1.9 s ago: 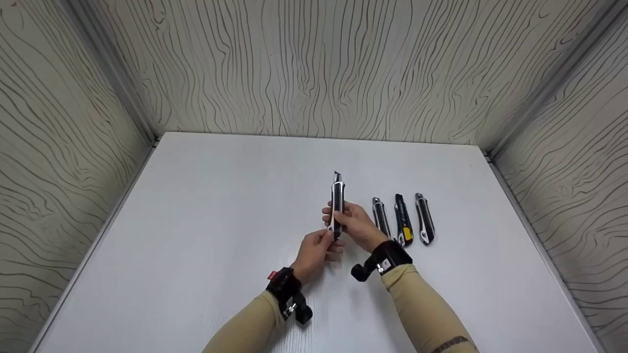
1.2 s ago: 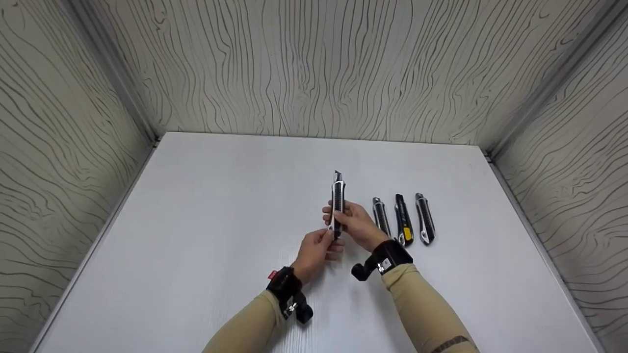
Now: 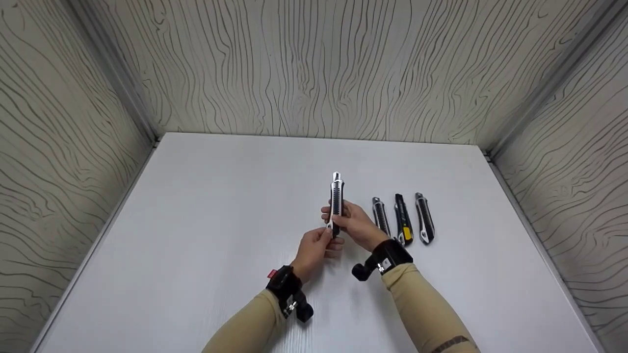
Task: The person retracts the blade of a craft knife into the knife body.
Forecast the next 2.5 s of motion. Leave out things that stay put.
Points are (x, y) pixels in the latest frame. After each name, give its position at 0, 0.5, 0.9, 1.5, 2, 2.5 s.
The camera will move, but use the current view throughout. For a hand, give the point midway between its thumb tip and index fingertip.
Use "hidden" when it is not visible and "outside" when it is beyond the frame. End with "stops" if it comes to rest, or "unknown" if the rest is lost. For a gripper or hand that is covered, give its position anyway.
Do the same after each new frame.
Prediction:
silver and black craft knife: (337, 205) (334, 207) (337, 209) (355, 214) (359, 220) (355, 225)
left hand: (343, 241) (342, 244) (344, 244) (364, 252) (367, 256) (353, 252)
right hand: (338, 219) (336, 222) (340, 224) (360, 229) (365, 230) (362, 234)

